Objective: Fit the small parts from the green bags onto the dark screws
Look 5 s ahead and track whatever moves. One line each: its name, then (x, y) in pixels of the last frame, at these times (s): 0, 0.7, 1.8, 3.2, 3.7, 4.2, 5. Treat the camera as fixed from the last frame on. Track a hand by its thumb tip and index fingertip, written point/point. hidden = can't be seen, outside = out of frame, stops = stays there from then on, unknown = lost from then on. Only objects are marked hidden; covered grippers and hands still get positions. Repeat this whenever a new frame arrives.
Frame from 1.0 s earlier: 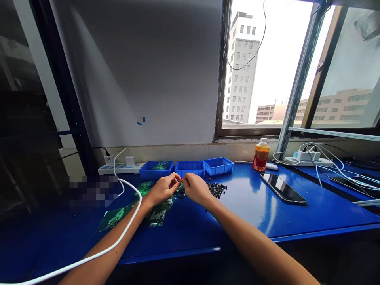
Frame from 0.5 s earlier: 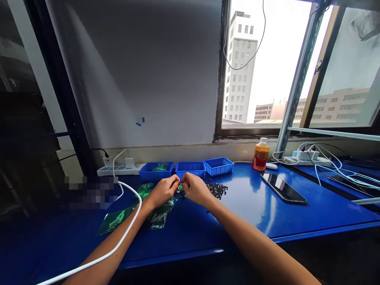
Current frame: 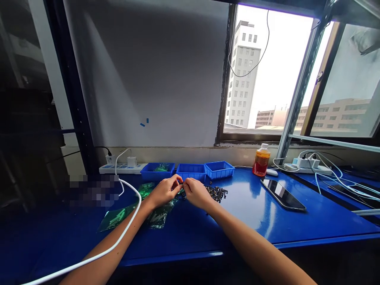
right hand: (185, 184)/(184, 192) (184, 181)/(185, 189) (187, 177)/(187, 189) (216, 159)/(217, 155) (206, 169)/(209, 167) (202, 172)/(203, 168) (202, 179)/(200, 177)

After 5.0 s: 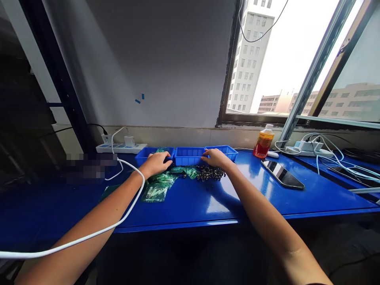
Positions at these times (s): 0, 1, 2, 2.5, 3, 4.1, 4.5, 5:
left hand: (170, 160)/(170, 159) (171, 163)/(174, 162) (171, 156)/(172, 159) (172, 158)/(175, 151) (169, 165)/(174, 154) (176, 169)/(175, 169) (181, 167)/(179, 165) (184, 164)/(182, 160)
right hand: (201, 158)/(200, 156) (203, 157)/(201, 154) (202, 156)/(202, 153) (203, 159)/(202, 152) (204, 161)/(201, 156) (202, 161)/(202, 157) (201, 161)/(202, 159) (193, 157)/(193, 150)

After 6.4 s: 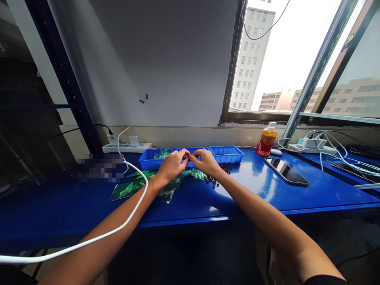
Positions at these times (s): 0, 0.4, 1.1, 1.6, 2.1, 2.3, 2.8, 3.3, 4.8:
left hand: (188, 159)/(190, 156) (188, 158)/(189, 157) (189, 157)/(189, 155) (187, 157)/(187, 158) (189, 157)/(189, 156) (190, 159)/(190, 157) (188, 155)/(187, 163) (188, 155)/(188, 164) (188, 157)/(189, 156)
right hand: (189, 156)/(190, 164) (192, 159)/(189, 158) (190, 156)/(189, 163) (191, 160)/(187, 159) (191, 155)/(189, 157) (190, 155)/(189, 158) (191, 158)/(187, 155) (191, 158)/(187, 157) (192, 155)/(189, 157)

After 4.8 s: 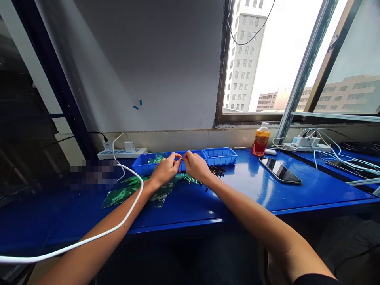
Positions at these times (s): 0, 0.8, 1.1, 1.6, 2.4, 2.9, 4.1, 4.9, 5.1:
left hand: (181, 160)/(182, 160) (180, 160)/(182, 164) (180, 160)/(182, 162) (181, 162)/(183, 161) (181, 163)/(181, 166) (182, 163)/(181, 168) (182, 163)/(180, 171) (181, 161)/(182, 163) (181, 161)/(182, 165)

